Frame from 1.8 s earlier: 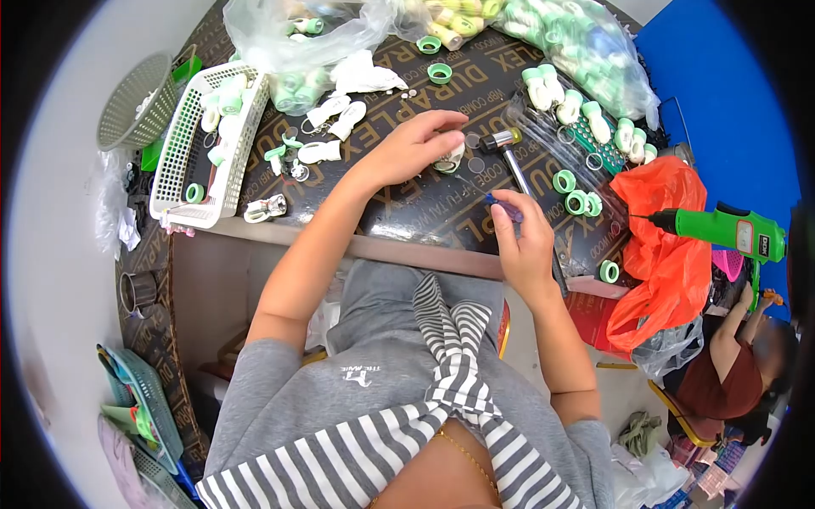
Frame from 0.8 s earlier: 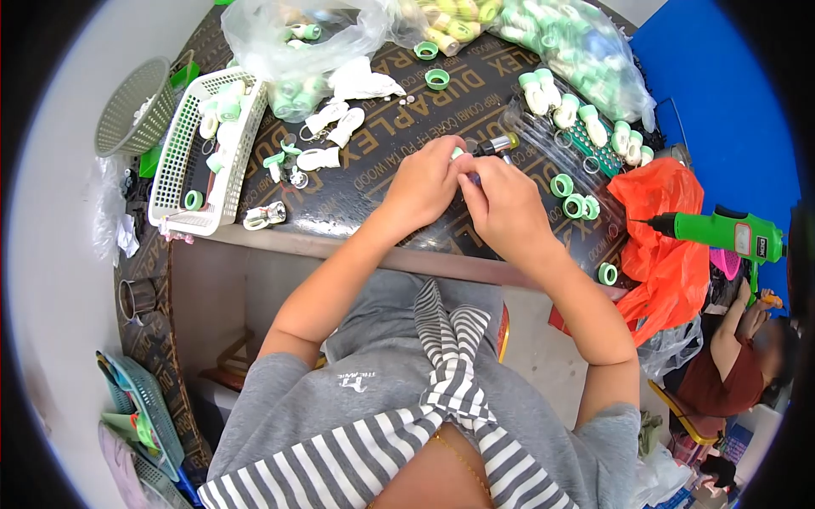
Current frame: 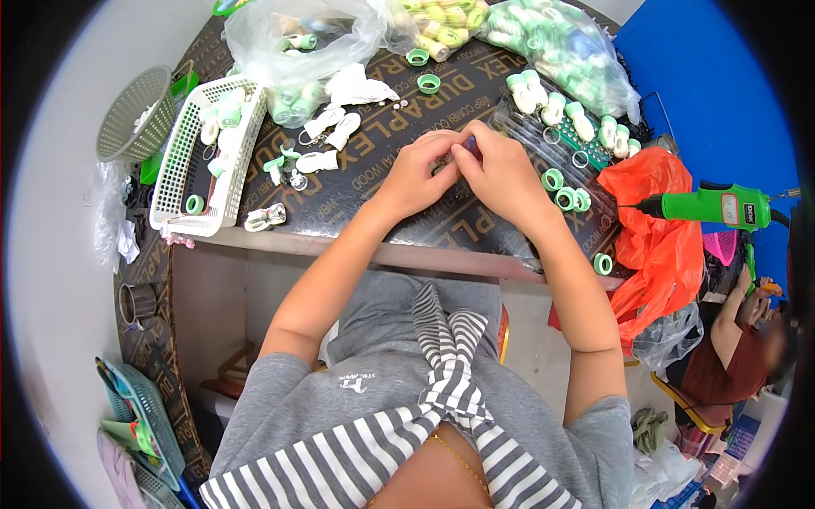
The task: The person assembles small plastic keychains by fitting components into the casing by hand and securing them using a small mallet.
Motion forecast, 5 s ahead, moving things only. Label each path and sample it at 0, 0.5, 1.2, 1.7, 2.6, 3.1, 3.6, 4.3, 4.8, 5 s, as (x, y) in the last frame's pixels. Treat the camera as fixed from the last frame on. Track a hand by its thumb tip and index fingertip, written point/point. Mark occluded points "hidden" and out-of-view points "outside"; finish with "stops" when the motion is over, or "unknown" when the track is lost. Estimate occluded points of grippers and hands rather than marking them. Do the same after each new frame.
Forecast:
small mallet with black handle: (508, 176) (508, 176) (543, 188) (544, 183) (557, 169) (540, 177) (524, 207) (540, 212) stops
white and green keychain casing: hidden hidden hidden hidden hidden hidden hidden (451, 161) (442, 151) (437, 146)
left hand: (458, 165)/(465, 141) (471, 161)/(467, 149) (463, 156)/(465, 148) (467, 157)/(462, 145) (469, 156)/(464, 145) (469, 154)/(464, 144) (469, 157)/(462, 146) (463, 170)/(464, 143) (441, 163)/(453, 135) (434, 158)/(448, 138)
right hand: (458, 149)/(470, 145) (485, 153)/(498, 143) (536, 186)/(530, 145) (537, 195)/(532, 141) (552, 182)/(553, 129) (534, 179)/(538, 135) (513, 200)/(517, 167) (540, 174)/(542, 151) (458, 137)/(460, 131) (462, 142)/(464, 141)

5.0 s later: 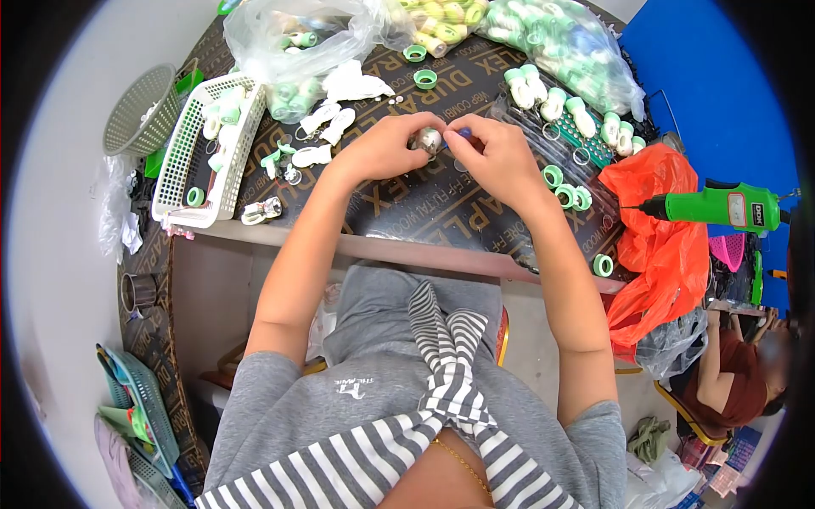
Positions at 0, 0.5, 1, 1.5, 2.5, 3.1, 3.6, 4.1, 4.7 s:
small blue-handled screwdriver: (462, 132) (430, 136) (441, 148) (450, 118) (408, 211) (447, 205) (438, 207) (462, 196) (459, 184)
left hand: (425, 152)/(439, 132) (426, 126)/(431, 130) (435, 137)/(431, 137) (432, 121)/(443, 128) (432, 127)/(436, 133) (431, 135)/(433, 140) stops
right hand: (450, 134)/(453, 134) (420, 141)/(427, 135) (425, 139)/(429, 139) (425, 109)/(436, 124) (400, 211)/(405, 204) (429, 196)/(431, 186) (425, 198)/(426, 188) (447, 194)/(453, 182) (447, 181)/(450, 173)

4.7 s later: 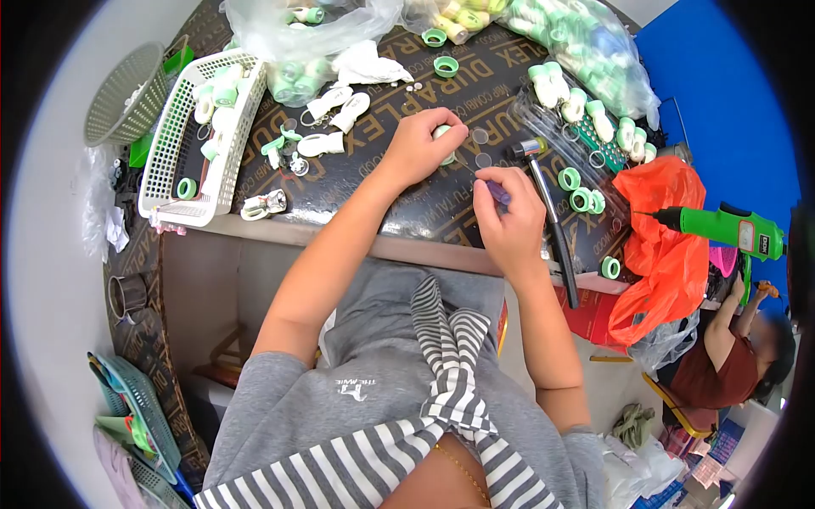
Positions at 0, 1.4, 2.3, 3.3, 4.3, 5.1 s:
small mallet with black handle: (549, 209) (549, 209) (575, 219) (611, 202) (563, 225) (587, 232)
small blue-handled screwdriver: (494, 190) (486, 124) (504, 136) (486, 140) (497, 141) (488, 141)
left hand: (462, 133)/(458, 130) (481, 146)/(476, 133) (504, 152)/(497, 132) (491, 152)/(484, 139) (498, 153)/(488, 139) (491, 153)/(482, 146)
right hand: (481, 184)/(485, 177) (486, 142)/(503, 118) (565, 226)/(555, 200) (593, 229)/(598, 177) (553, 235)/(558, 183) (576, 245)/(585, 197)

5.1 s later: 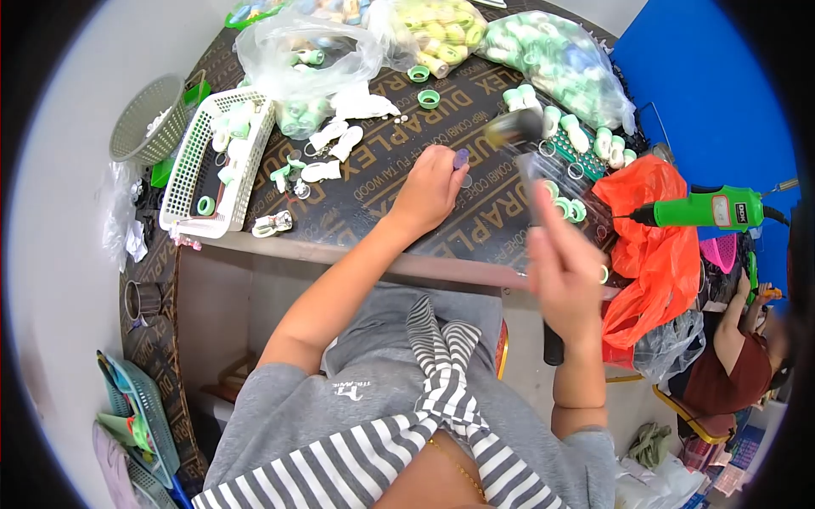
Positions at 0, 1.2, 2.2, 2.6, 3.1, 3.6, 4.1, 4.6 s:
small mallet with black handle: (537, 219) (500, 173) stops
left hand: (464, 169)/(455, 164) (404, 173)/(403, 148) (405, 173)/(403, 158) (404, 173)/(402, 160) (404, 172)/(402, 161) (401, 172)/(397, 159) (447, 143)/(448, 149) (441, 124)/(451, 156)
right hand: (532, 234)/(535, 190) (727, 372)/(672, 356) (710, 444)/(629, 419) outside/(639, 470) outside/(645, 478) (637, 133)/(609, 163) (447, 129)/(459, 136) (450, 153)/(458, 161)

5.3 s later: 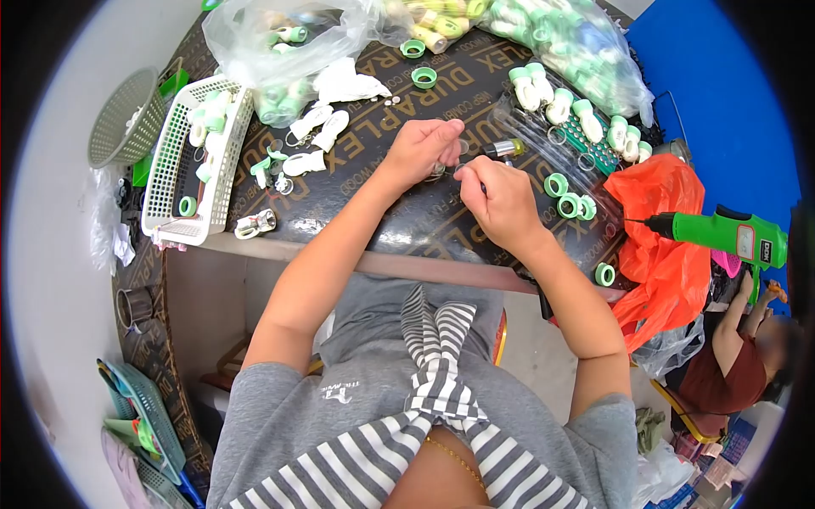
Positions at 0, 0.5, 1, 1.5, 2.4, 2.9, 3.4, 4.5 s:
small mallet with black handle: (516, 191) (516, 191) (521, 211) (524, 224) (523, 261) (543, 249) (518, 227) (517, 205)
small blue-handled screwdriver: (481, 186) (490, 197) (463, 143) (459, 157) (456, 159) (457, 157) (456, 161) (454, 170)
white and green keychain casing: (437, 168) (434, 168) (428, 152) hidden hidden hidden hidden hidden
left hand: (458, 122)/(446, 155) (455, 119)/(445, 153) (443, 153)/(444, 143) (463, 176)/(457, 167) (466, 172)/(451, 166) (467, 170)/(453, 163) (467, 169)/(453, 164) (465, 177)/(448, 174)
right hand: (466, 174)/(465, 178) (470, 183)/(471, 185) (437, 140)/(455, 140) (520, 196)/(530, 189) (517, 238)/(506, 226) (539, 248)/(538, 199) (518, 242)/(513, 188) (521, 194)/(522, 172)

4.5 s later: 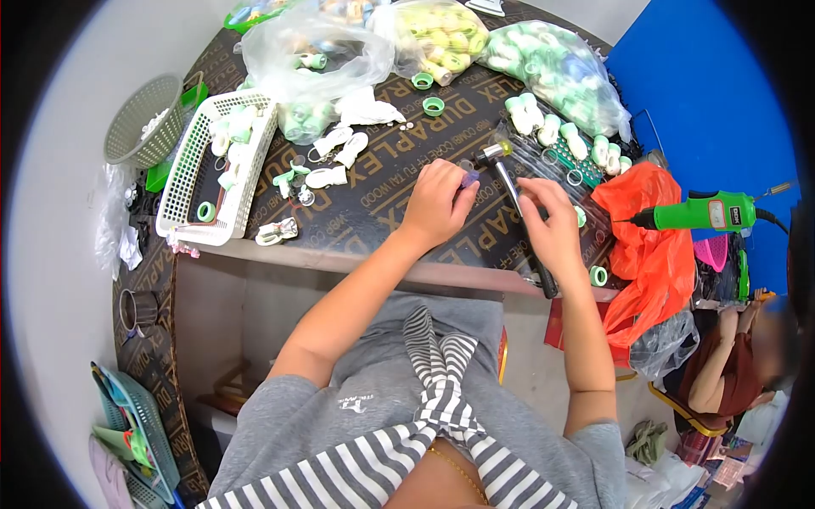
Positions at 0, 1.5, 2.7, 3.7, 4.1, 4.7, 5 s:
small blue-handled screwdriver: (467, 181) (470, 179) (470, 179) (470, 176) (462, 192) (449, 214) (450, 219)
left hand: (476, 186)/(463, 184) (456, 191)/(462, 177) (455, 192)/(460, 177) (454, 180)/(461, 179) (463, 174)/(465, 173) stops
right hand: (524, 199)/(523, 181) (774, 305)/(747, 360) (757, 252)/(748, 308) (455, 165)/(465, 167) (452, 175)/(460, 175) (445, 223)/(456, 229) (447, 229)/(459, 237)

